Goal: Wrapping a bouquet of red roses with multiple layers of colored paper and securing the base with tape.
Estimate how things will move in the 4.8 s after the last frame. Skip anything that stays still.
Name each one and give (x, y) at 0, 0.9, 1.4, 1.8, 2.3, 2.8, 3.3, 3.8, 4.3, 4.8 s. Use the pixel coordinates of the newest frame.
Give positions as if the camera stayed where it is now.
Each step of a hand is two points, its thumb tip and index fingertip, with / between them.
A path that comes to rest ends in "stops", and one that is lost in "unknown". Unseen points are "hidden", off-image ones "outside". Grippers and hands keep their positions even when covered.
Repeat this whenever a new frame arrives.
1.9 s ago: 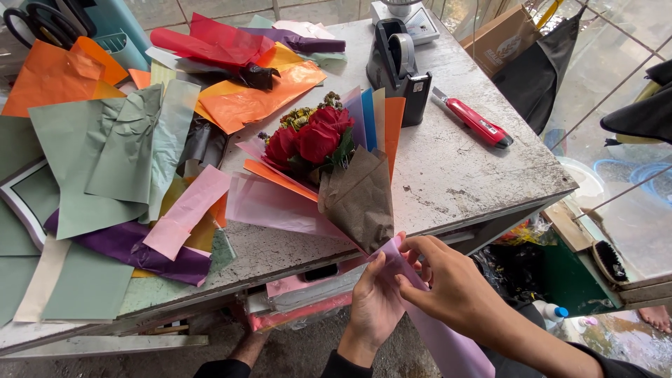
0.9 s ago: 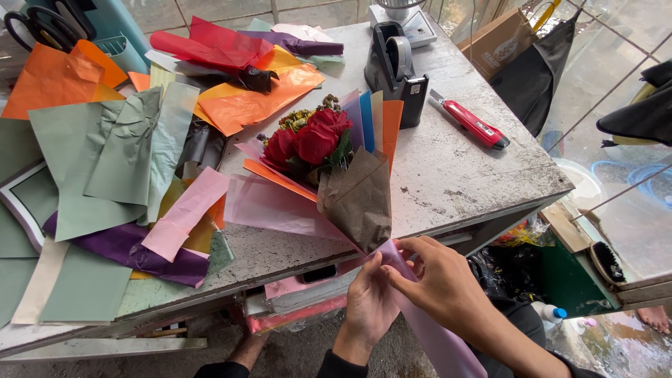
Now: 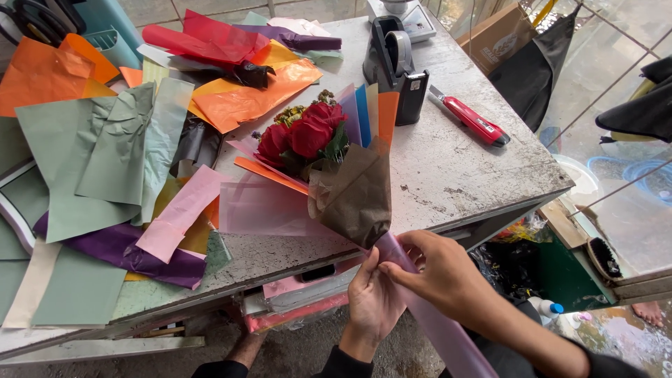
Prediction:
red rose bouquet wrapped in colored paper: (346, 189) (348, 176) (346, 174) (348, 173) (348, 172) (347, 172) (340, 176) (344, 171) stops
left hand: (376, 249)/(403, 238) (409, 294)/(422, 257) (387, 230)/(405, 224) (388, 232)/(399, 225) (387, 226)/(395, 223) (384, 225)/(389, 223) (381, 227)/(387, 223) (382, 215)/(395, 213) (383, 217)/(396, 207) (368, 208)/(372, 180)
right hand: (385, 270)/(390, 249) (393, 239)/(400, 226) (397, 240)/(406, 219) (394, 241)/(406, 210) (390, 242)/(405, 206) (457, 231)/(453, 210) (425, 264)/(425, 240) (401, 242)/(406, 220) (391, 232)/(400, 222) (385, 231)/(399, 225)

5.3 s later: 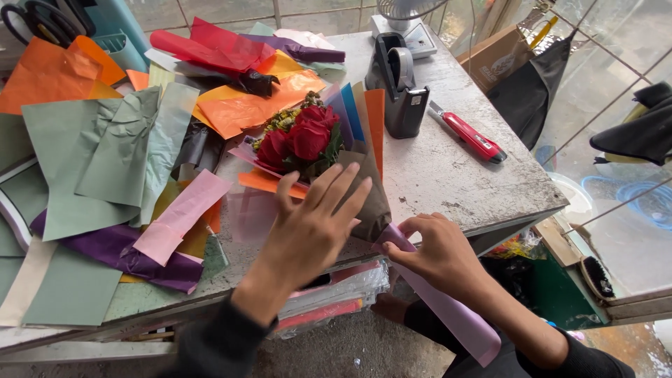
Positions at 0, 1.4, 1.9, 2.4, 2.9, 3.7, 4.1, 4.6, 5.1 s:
left hand: (356, 221)/(361, 185) (268, 184)/(231, 145) (276, 165)/(231, 126) (269, 206)/(257, 172) (272, 176)/(266, 177) (370, 253)/(399, 228) (373, 256)/(398, 234) (385, 234)/(393, 234) (385, 228)/(396, 231)
right hand: (384, 246)/(396, 239) (381, 244)/(393, 236) (380, 245)/(393, 236) (382, 245)/(394, 236) (383, 244)/(393, 235) (395, 250)/(396, 241) (394, 251)/(407, 252) (400, 247)/(400, 242) (415, 231)/(409, 220)

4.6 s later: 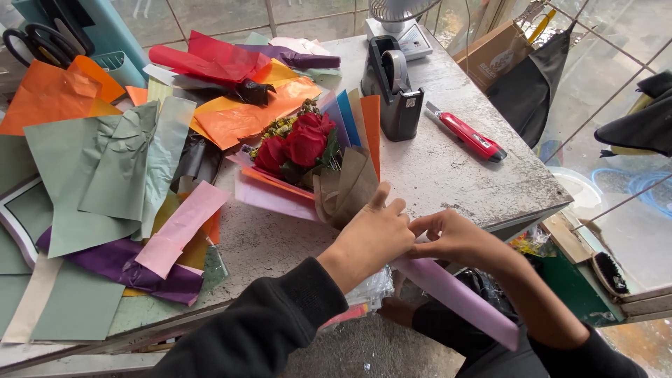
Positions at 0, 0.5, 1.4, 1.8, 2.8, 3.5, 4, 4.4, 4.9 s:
red rose bouquet wrapped in colored paper: (342, 189) (337, 190) (335, 189) (334, 187) (339, 177) (351, 163) stops
left hand: (383, 240)/(391, 240) (383, 234)/(395, 237) (379, 243)/(391, 228) (375, 241)/(390, 225) (383, 222)/(396, 213) (404, 201)/(406, 186) (401, 201)/(405, 189) (403, 208)/(408, 187) (406, 215)/(410, 198)
right hand: (398, 253)/(399, 248) (411, 237)/(407, 225) (384, 256)/(399, 246) (380, 257)/(397, 246) (389, 245)/(404, 244) (418, 209)/(413, 194) (425, 204)/(426, 186) (419, 206)/(417, 192) (418, 207)/(416, 193)

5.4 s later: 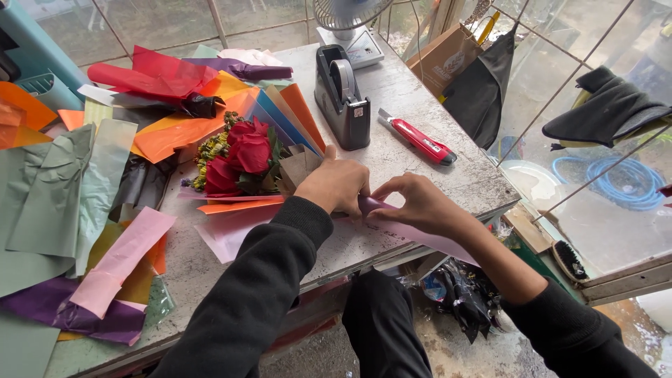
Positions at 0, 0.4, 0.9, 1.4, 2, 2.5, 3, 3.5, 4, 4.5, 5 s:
red rose bouquet wrapped in colored paper: (299, 173) (293, 159) (294, 152) (292, 150) (291, 150) (288, 151) (287, 151) (285, 150) (283, 150) (281, 146) (278, 144)
strip of clear tape: hidden hidden (353, 98) (363, 119) (381, 156) (371, 186) (368, 188) (365, 185) (361, 178) (359, 170) hidden
left hand: (357, 218)/(365, 208) (359, 189)/(360, 176) (359, 176)/(358, 158) (360, 173)/(358, 156) (358, 167)/(357, 156) (354, 167)/(356, 160) (353, 169)/(355, 160) stops
right hand: (374, 212)/(371, 197) (367, 103)/(367, 100) (358, 96)/(361, 97) (372, 105)/(378, 115) (396, 184)/(391, 188) (376, 210)/(376, 210) (371, 210)/(373, 211) (365, 201)/(371, 209) (362, 189)/(368, 195) (361, 179)/(362, 188) (353, 170)/(360, 177)

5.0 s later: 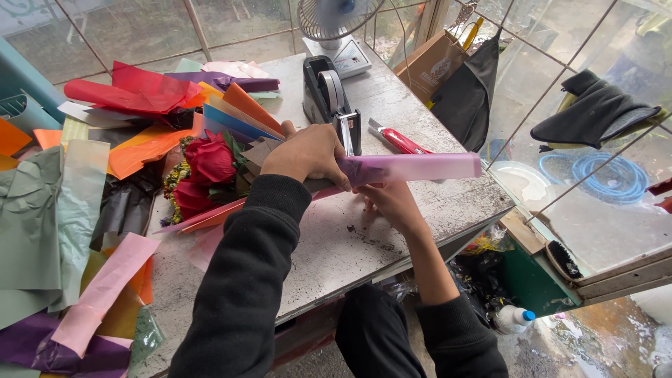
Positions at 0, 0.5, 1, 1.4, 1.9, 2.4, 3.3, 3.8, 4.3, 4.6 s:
right hand: (347, 185)/(353, 191) (356, 182)/(358, 185) (360, 178)/(355, 171) (361, 179)/(350, 155) (364, 177)/(350, 150) (365, 174)/(350, 148) (367, 175)/(351, 150) (363, 178)/(353, 152) (347, 138)/(359, 117) (348, 125)/(348, 118)

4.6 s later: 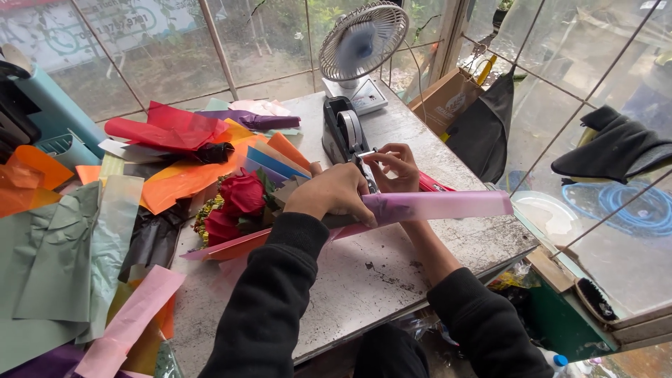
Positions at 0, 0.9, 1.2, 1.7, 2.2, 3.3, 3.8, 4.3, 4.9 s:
red rose bouquet wrapped in colored paper: (292, 196) (299, 201) (299, 202) (298, 202) (297, 204) (288, 212) (290, 213) (292, 219) (295, 267)
strip of clear tape: (369, 176) hidden hidden hidden hidden hidden (383, 240) hidden hidden
left hand: (371, 226)/(366, 208) (377, 232)/(371, 216) (375, 232)/(372, 217) (376, 232)/(373, 216) (371, 234)/(370, 216) (372, 243)/(368, 222) (369, 242)/(368, 228) (368, 250)/(368, 238) (351, 312)/(356, 308)
right hand: (365, 161)/(365, 155) (367, 161)/(368, 156) (367, 161)/(366, 157) (367, 160)/(367, 159) (369, 179)/(368, 176) (383, 255)/(382, 251) (392, 248)/(380, 247) (385, 258)/(399, 239) outside/(375, 335)

